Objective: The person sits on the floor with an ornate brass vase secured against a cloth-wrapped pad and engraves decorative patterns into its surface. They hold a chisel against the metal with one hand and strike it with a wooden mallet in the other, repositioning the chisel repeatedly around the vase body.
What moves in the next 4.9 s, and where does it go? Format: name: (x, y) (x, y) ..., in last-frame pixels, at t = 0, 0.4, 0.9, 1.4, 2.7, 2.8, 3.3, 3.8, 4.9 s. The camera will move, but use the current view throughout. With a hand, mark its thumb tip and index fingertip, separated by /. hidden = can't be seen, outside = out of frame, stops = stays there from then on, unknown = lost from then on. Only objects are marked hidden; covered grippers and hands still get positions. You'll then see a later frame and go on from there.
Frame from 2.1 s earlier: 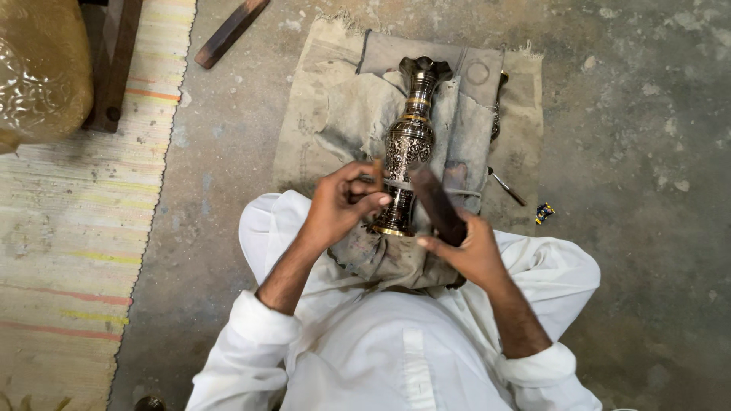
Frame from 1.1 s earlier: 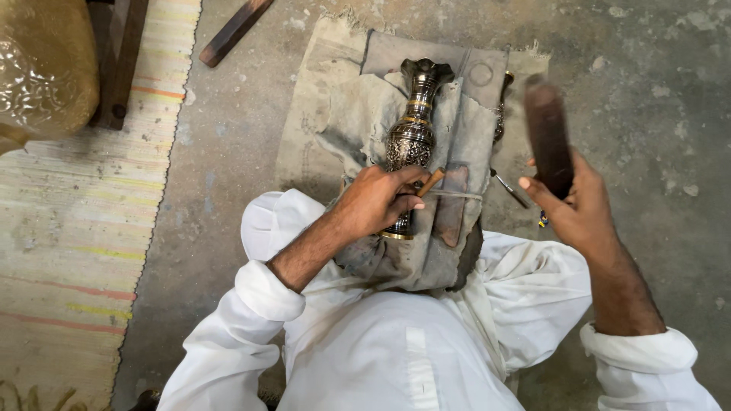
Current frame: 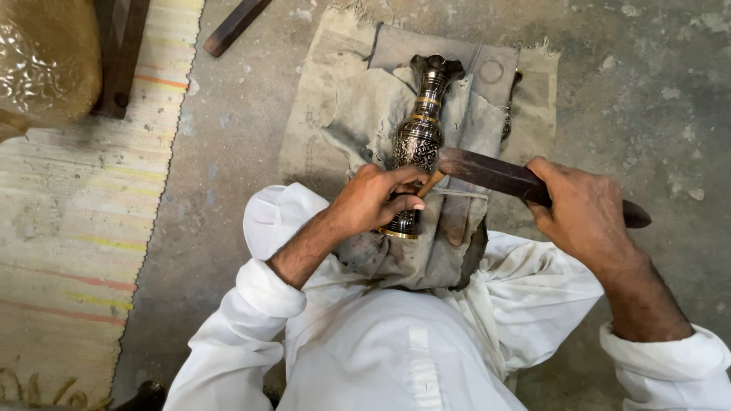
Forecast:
dark wooden mallet stick: (535, 186) (535, 162) (536, 168) (542, 170) (523, 166) (537, 171) (528, 134) (525, 160) (496, 198)
right hand: (526, 199)/(532, 177) (530, 184)/(545, 169) (531, 181)/(534, 157) (536, 180)/(533, 161) (521, 191)/(530, 166) (527, 186)/(525, 163) (519, 171)/(533, 151) (521, 179)/(531, 159) (492, 230)/(496, 215)

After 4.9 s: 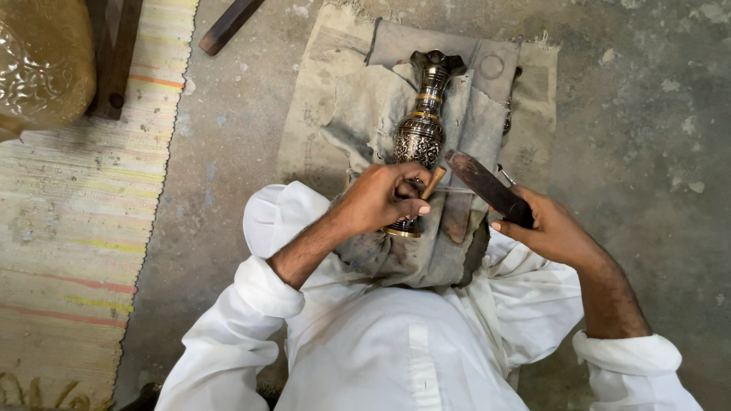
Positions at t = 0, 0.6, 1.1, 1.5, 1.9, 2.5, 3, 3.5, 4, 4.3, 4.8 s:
small wooden-handled chisel: (431, 186) (429, 186) (427, 189) (425, 187) (426, 189) (419, 188) (416, 189) (414, 187) (405, 182) (397, 180) (383, 178)
dark wooden mallet stick: (497, 194) (524, 185) (523, 187) (520, 165) (524, 182) (521, 176) (519, 173) (513, 146) (514, 205) (515, 295) (482, 322)
grey cloth strap: (450, 191) (450, 191) (450, 191) (450, 191) (450, 191) (450, 191) (450, 191) (450, 191) (450, 191) (450, 191) (427, 190)
left hand: (427, 209)/(429, 185) (426, 211)/(425, 186) (425, 212)/(425, 187) (423, 208)/(428, 176) (419, 213)/(422, 189) (414, 209)/(419, 183) (410, 207)/(417, 184) (407, 205)/(415, 180) (405, 201)/(407, 178) (361, 189)/(373, 186) (397, 191)/(384, 178)
right hand: (493, 227)/(497, 212) (517, 203)/(518, 178) (516, 203)/(517, 180) (519, 189)/(530, 170) (521, 199)/(519, 176) (522, 193)/(518, 173) (524, 189)/(513, 166) (516, 174)/(519, 145) (494, 226)/(502, 210) (493, 279)/(507, 267) (458, 154)/(459, 135)

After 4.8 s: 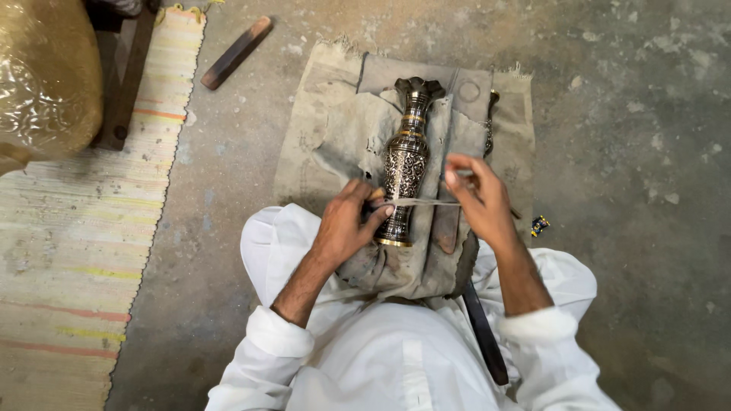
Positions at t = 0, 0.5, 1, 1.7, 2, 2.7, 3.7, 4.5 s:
ornate brass vase: (405, 162) (405, 165) (418, 122) (407, 154) (407, 154) (404, 174) (408, 163) (408, 163)
small wooden-handled chisel: (376, 195) (374, 235) (373, 257) hidden hidden hidden (316, 202) (359, 166)
dark wooden mallet stick: (484, 331) (484, 331) (484, 331) (484, 331) (484, 331) hidden hidden (499, 308)
grey cloth strap: (418, 202) (421, 233) (413, 240) (406, 225) (417, 204) (420, 225) stops
left hand: (390, 207)/(377, 196) (397, 259)/(376, 234) (373, 262)/(377, 247) (399, 233)/(386, 230) (402, 204)/(383, 211) (382, 271)/(380, 244) (332, 205)/(332, 192) (371, 186)/(371, 162)
right hand: (446, 170)/(446, 153) (387, 118)/(402, 105) (407, 176)/(382, 173) (422, 230)/(417, 217) (411, 232)/(422, 202) (407, 268)/(412, 258) (465, 250)/(470, 244) (490, 270)/(478, 266)

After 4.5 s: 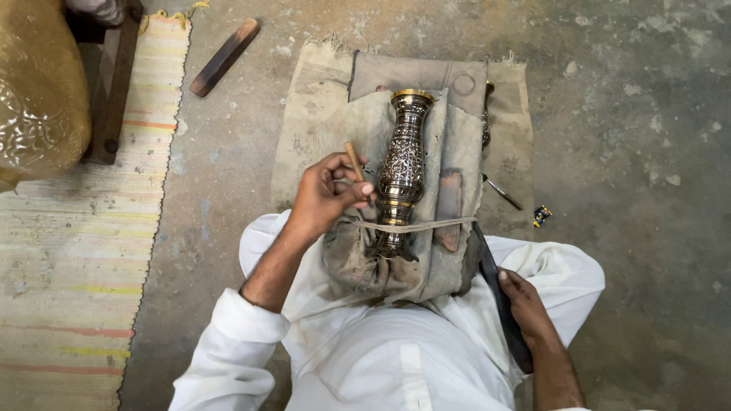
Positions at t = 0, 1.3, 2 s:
small wooden-handled chisel: (356, 167) (451, 187) (447, 181)
dark wooden mallet stick: (505, 301) (520, 218) (538, 217)
left hand: (369, 187)/(368, 162) (427, 198)/(448, 175) (426, 190)/(446, 170)
right hand: (494, 264)/(482, 260) (522, 234)/(537, 208) (534, 231)/(545, 199)

